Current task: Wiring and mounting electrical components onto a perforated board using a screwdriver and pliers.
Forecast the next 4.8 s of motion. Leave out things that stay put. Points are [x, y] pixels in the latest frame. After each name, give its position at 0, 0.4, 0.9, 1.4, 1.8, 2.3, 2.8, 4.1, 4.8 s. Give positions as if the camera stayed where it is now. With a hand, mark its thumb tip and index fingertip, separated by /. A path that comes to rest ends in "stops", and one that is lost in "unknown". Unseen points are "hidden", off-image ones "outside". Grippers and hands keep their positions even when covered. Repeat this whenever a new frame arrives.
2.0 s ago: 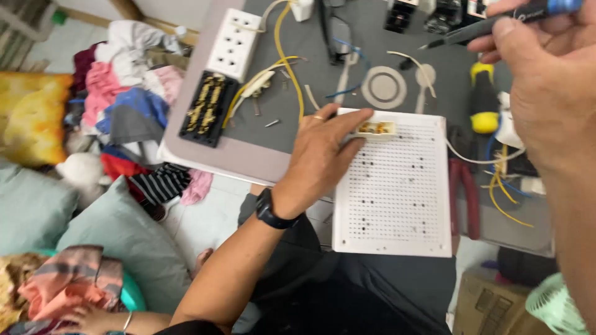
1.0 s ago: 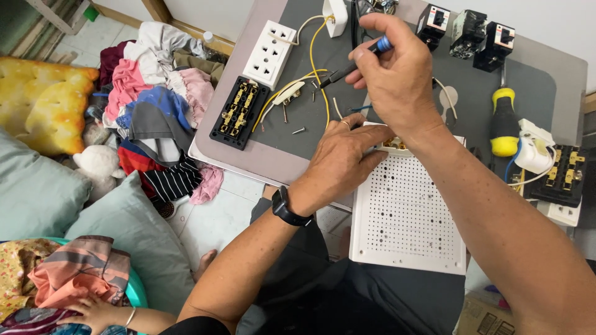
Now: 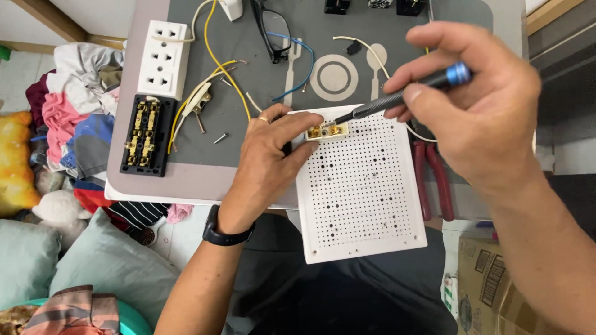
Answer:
black precision screwdriver with blue cap: [396, 99] [388, 109] [391, 109] [399, 110] [395, 114] [394, 123] [387, 130] [350, 127] [347, 116]
cream fuse holder with brass contacts: [327, 131] [325, 132] [325, 132] [326, 131] [325, 132] [326, 132] [325, 133] [322, 135] [311, 138]
right hand: [410, 83]/[410, 40] [399, 100]/[398, 65] [404, 101]/[405, 67] [412, 102]/[417, 71] [407, 109]/[409, 77] [403, 118]/[403, 88] [391, 130]/[386, 105] [354, 118]/[330, 101] [321, 116]/[302, 77]

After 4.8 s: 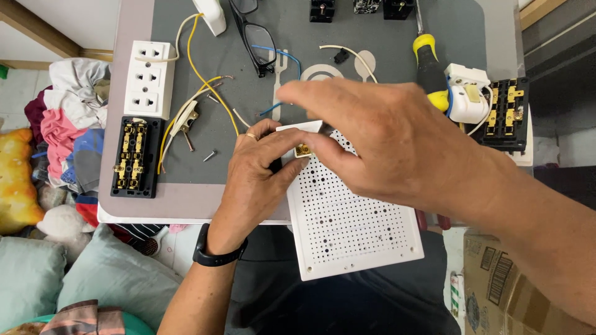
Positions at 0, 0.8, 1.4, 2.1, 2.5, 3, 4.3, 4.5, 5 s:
black precision screwdriver with blue cap: [335, 132] [332, 120] [334, 121] [329, 127] [326, 131] hidden [329, 126] [331, 126] [326, 124]
cream fuse holder with brass contacts: [304, 150] [316, 145] [309, 148] [309, 147] [310, 147] hidden [309, 147] stops
left hand: [306, 159]/[312, 138] [313, 154]/[316, 131] [313, 155]/[317, 133] [312, 154]/[315, 134] [311, 159]/[310, 138] [311, 155]/[307, 148] [306, 158]/[312, 139] [308, 159]/[314, 136] [290, 161]/[300, 126]
right hand: [309, 133]/[286, 96] [329, 124]/[305, 100] [317, 137]/[349, 105] [299, 133]/[290, 109] [331, 125]/[307, 101] [291, 114]/[327, 133] [312, 127]/[318, 110] [319, 134]/[342, 123] [318, 133]/[347, 116]

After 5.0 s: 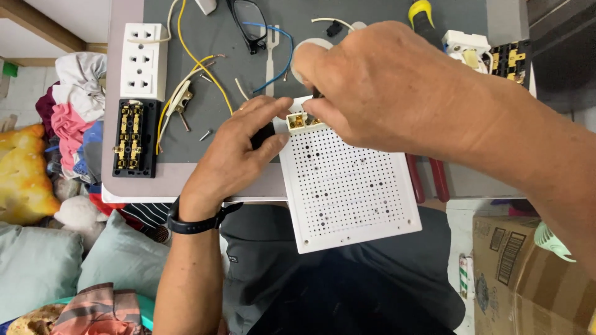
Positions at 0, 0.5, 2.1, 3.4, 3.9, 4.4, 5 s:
black precision screwdriver with blue cap: [317, 95] [319, 93] hidden hidden hidden hidden [444, 134]
white perforated board: [348, 171] [348, 173] [357, 184] [350, 162] stops
cream fuse holder with brass contacts: [304, 121] [304, 123] [318, 142] [321, 109] stops
small silver screw: hidden hidden [314, 134] [310, 100] [310, 100] [310, 100] hidden
white switch with yellow and white wires: [206, 5] [206, 5] [206, 5] outside hidden hidden [330, 93]
left hand: [284, 136]/[293, 100] [299, 136]/[298, 114] [303, 153]/[301, 132] [208, 0]/outside unknown
right hand: [310, 105]/[338, 85] [309, 107]/[337, 81] outside [571, 137]/[559, 114] unknown

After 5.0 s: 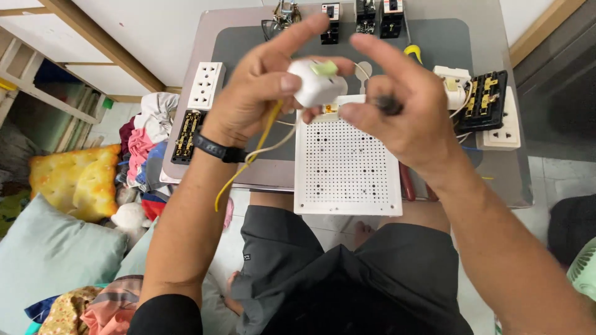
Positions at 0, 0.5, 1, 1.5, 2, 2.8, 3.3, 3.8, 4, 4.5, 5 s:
black precision screwdriver with blue cap: [386, 104] [361, 88] [401, 47] [410, 60] [366, 92] [390, 85] [398, 85] [405, 81] [408, 82] [415, 82] [413, 80]
white switch with yellow and white wires: [317, 82] [334, 86] [365, 55] [369, 76] [351, 92] [370, 87] [381, 85] [387, 85] [391, 84] stops
left hand: [299, 87]/[325, 18] [309, 103]/[333, 66] [290, 139]/[298, 141] [281, 142]/[289, 135] [281, 130]/[279, 135] [296, 128]/[300, 127] [306, 125]/[309, 126] [312, 122]/[314, 124] [313, 124]/[316, 123] [312, 120]/[316, 119] [315, 127]/[320, 125]
right hand: [344, 110]/[356, 46] [337, 116]/[345, 79] [370, 83]/[375, 57] [381, 98]/[385, 81] [360, 118]/[359, 83] [378, 112]/[382, 76] [383, 112]/[391, 79] [390, 107]/[393, 81] [392, 108]/[393, 82] [395, 107]/[399, 82] [396, 105]/[395, 77]

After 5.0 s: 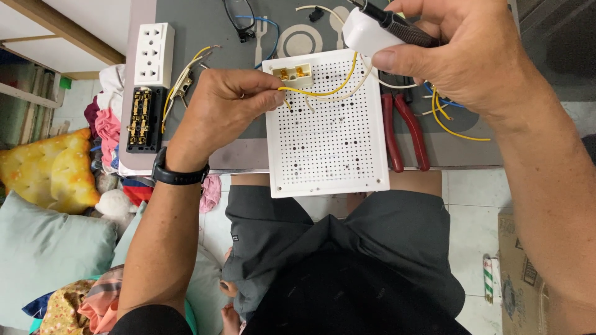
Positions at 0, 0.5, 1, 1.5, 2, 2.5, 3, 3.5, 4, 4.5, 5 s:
black precision screwdriver with blue cap: [396, 24] [378, 26] [363, 34] [373, 24] [377, 23] [389, 27] [377, 36] [369, 53] [368, 58] [360, 73] [356, 122]
white switch with yellow and white wires: [370, 33] [351, 35] [338, 41] [343, 31] [349, 28] [361, 34] [354, 42] [347, 56] [348, 58] [341, 74] [343, 113]
left hand: [281, 95]/[288, 92] [291, 118]/[285, 121] [305, 123]/[300, 95] [286, 105]/[302, 98] [281, 84]/[284, 74] [289, 94]/[298, 83] [276, 113]/[284, 80] [287, 111]/[289, 111] [290, 108]/[281, 118] [288, 114]/[276, 128] [286, 115]/[273, 130]
right hand: [375, 61]/[373, 22] [355, 65]/[363, 14] [346, 71]/[349, 19] [349, 61]/[355, 10] [351, 58]/[361, 13] [366, 63]/[370, 21] [360, 71]/[369, 23] [350, 80]/[360, 37] [352, 85]/[366, 37] [344, 103]/[357, 53] [339, 137]/[360, 109]

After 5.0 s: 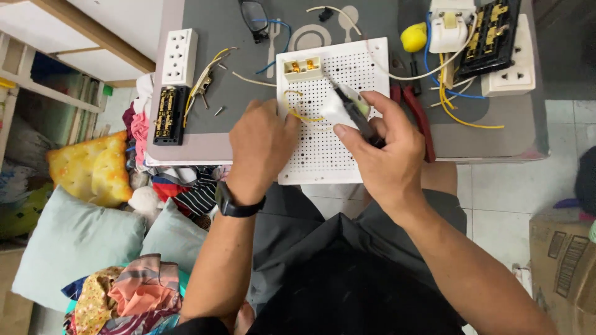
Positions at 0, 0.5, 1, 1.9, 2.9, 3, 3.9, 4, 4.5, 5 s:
black precision screwdriver with blue cap: [356, 114] [393, 107] [405, 110] [371, 92] [329, 192] [322, 200] [352, 107] [351, 106] [282, 97] [267, 73]
white perforated board: [333, 112] [333, 108] [340, 103] [333, 116] [319, 115] [315, 123] [308, 118] [306, 122] [298, 123] [298, 123]
cream fuse holder with brass contacts: [303, 68] [307, 52] [325, 40] [308, 54] [265, 68] [264, 78] [266, 77] [264, 81] hidden hidden
white switch with yellow and white wires: [343, 105] [372, 100] [384, 96] [373, 86] [288, 75] [281, 87] [284, 97] [280, 99] [256, 94] [246, 85]
left hand: [292, 109]/[280, 125] [273, 95]/[289, 87] [315, 83]/[322, 71] [253, 86]/[265, 72] [266, 149]/[266, 152] [247, 144]/[251, 145] [291, 120]/[277, 114] [287, 111]/[269, 103] [260, 92]/[253, 62] [252, 103]/[238, 59]
right hand: [339, 128]/[360, 101] [368, 124]/[396, 94] [378, 120]/[404, 91] [357, 115]/[381, 64] [334, 166]/[341, 147] [327, 173]/[334, 157] [351, 110]/[352, 90] [351, 105]/[348, 87] [276, 121]/[283, 129] [268, 100]/[266, 99]

